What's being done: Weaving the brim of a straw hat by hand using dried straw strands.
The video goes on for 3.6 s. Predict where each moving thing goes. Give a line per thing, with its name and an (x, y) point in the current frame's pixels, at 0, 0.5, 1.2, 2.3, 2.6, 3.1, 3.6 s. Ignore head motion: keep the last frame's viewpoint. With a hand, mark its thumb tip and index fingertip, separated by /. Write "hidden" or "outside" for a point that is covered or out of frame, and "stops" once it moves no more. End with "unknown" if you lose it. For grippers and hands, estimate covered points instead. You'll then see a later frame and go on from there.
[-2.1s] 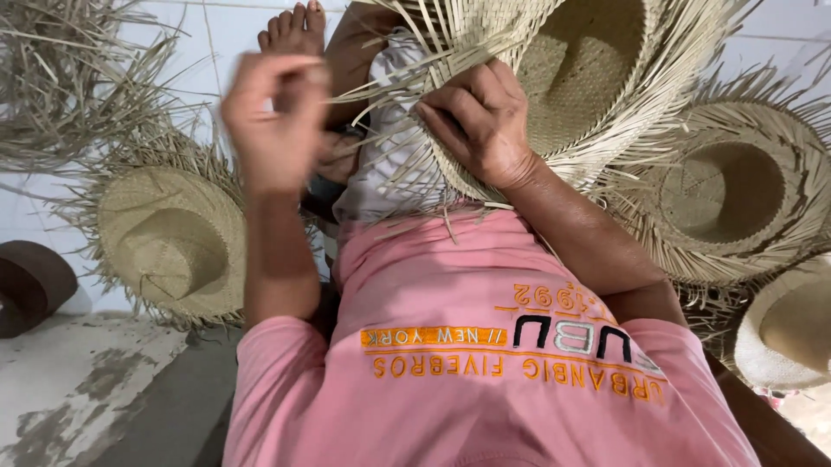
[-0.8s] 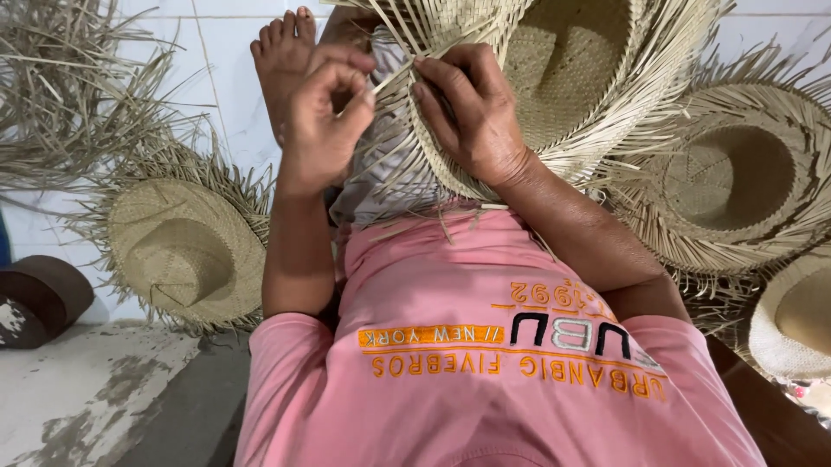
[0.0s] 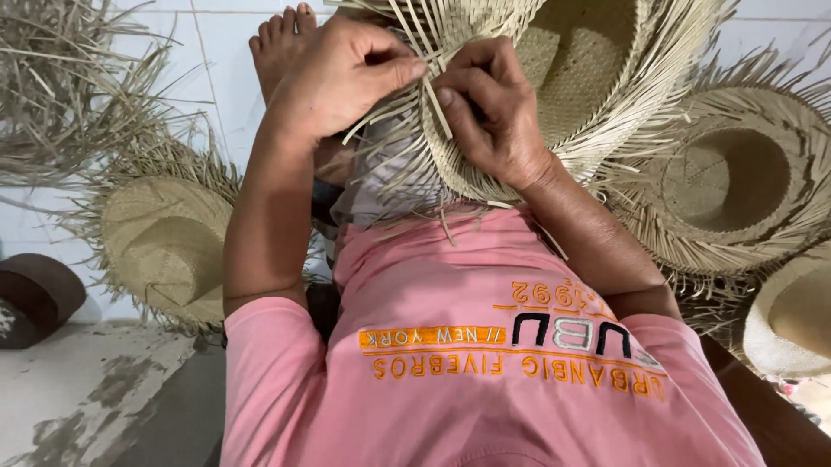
left hand: (416, 69)/(406, 62) (408, 71)/(405, 69) (410, 80)/(425, 74) (412, 78)/(416, 80) (417, 80)/(422, 77) stops
right hand: (440, 92)/(436, 88) (439, 80)/(436, 88) (442, 62)/(448, 56) (465, 69)/(457, 54) (432, 58)/(433, 48) (436, 93)/(427, 70) (432, 56)/(434, 44)

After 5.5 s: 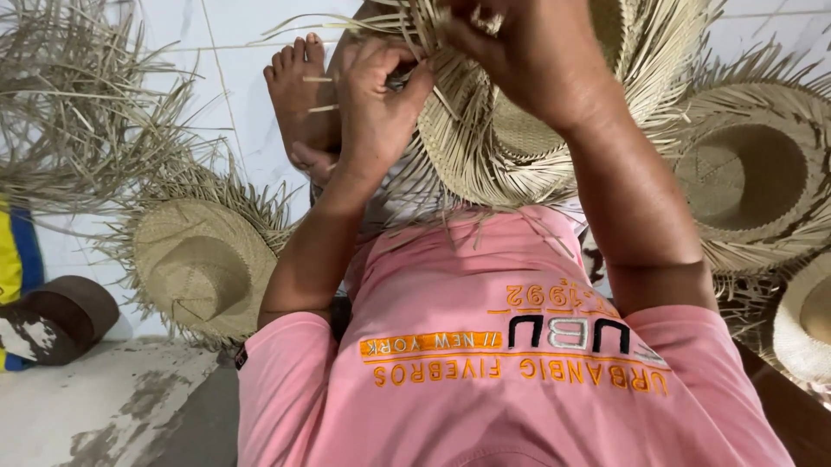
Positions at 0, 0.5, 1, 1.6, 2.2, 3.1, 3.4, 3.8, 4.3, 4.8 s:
unfinished straw hat with fringed brim: (548, 75) (546, 74) (543, 71) (543, 70) (552, 70) (547, 103) (556, 107) (555, 83) (560, 84) (557, 70)
left hand: (428, 70)/(420, 68) (428, 64)/(416, 61) (438, 51)/(423, 80) (348, 11)/outside (434, 67)/(432, 62) (440, 65)/(438, 41) unknown

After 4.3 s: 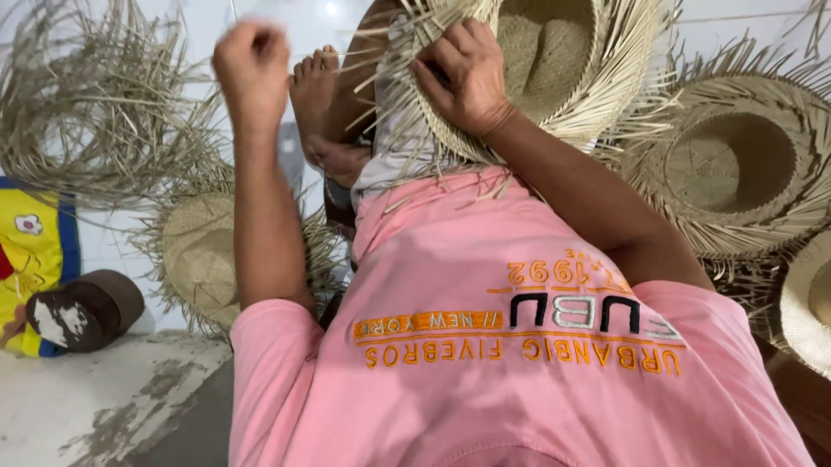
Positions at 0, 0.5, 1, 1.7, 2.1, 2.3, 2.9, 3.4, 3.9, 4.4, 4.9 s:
unfinished straw hat with fringed brim: (532, 54) (532, 45) (531, 56) (530, 35) (535, 31) (534, 35) (535, 43) (538, 37) (537, 39) (531, 32) (523, 23)
left hand: (282, 42)/(282, 38) (426, 22)/(415, 31) (324, 60)/(312, 72) (403, 29)/(389, 37) (351, 73)/(343, 71) (263, 86)/(255, 87) (429, 21)/(409, 13) (420, 25)/(404, 21) (360, 57)/(351, 65) (367, 29)/(357, 28) (398, 34)/(398, 29)
right hand: (413, 63)/(423, 60) (414, 62)/(421, 49) (410, 59)/(421, 59) (401, 76)/(408, 65) (398, 71)/(408, 66) (401, 74)/(411, 71) (413, 73)/(422, 68) (411, 73)/(421, 67) (406, 68)/(415, 62) (402, 77)/(411, 72) (412, 38)/(427, 63)

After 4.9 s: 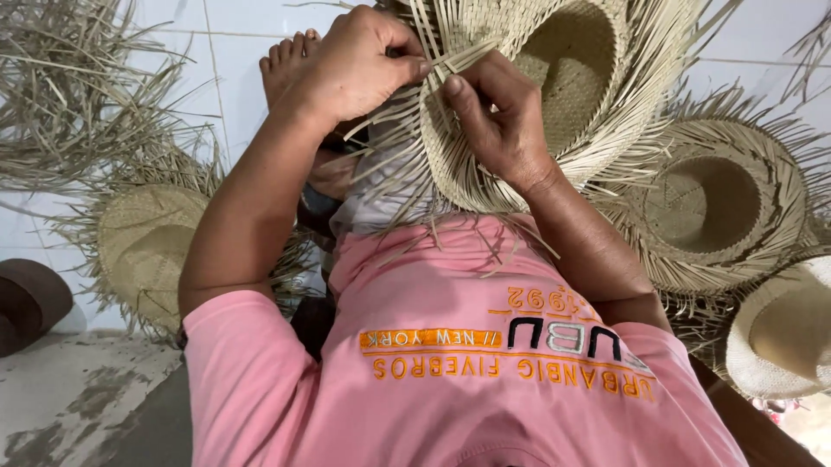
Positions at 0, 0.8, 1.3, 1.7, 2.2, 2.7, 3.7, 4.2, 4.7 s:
left hand: (422, 69)/(421, 63) (425, 71)/(435, 69) (422, 74)/(431, 77) (429, 72)/(431, 79) (429, 78)/(429, 84) (429, 81)/(432, 77) (435, 61)/(443, 60) (431, 68)/(429, 78) (431, 63)/(438, 63)
right hand: (446, 83)/(454, 106) (461, 69)/(461, 65) (452, 63)/(458, 58) (465, 66)/(464, 62) (507, 42)/(513, 43) (440, 55)/(451, 51) (453, 86)/(448, 61) (448, 49)/(439, 41) (451, 69)/(455, 56)

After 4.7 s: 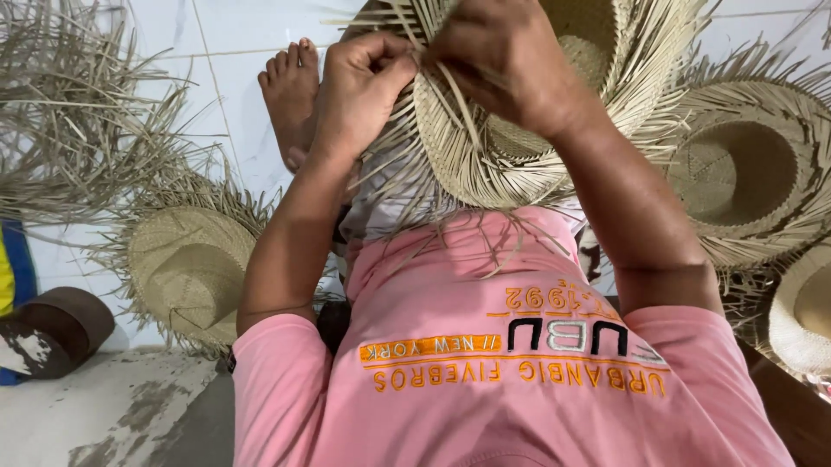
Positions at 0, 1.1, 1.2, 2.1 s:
left hand: (413, 63)/(421, 62) (422, 62)/(422, 39) (425, 64)/(428, 38) (432, 56)/(424, 51)
right hand: (430, 69)/(432, 55) (431, 42)/(437, 33) (437, 32)/(429, 24) (438, 21)/(429, 20)

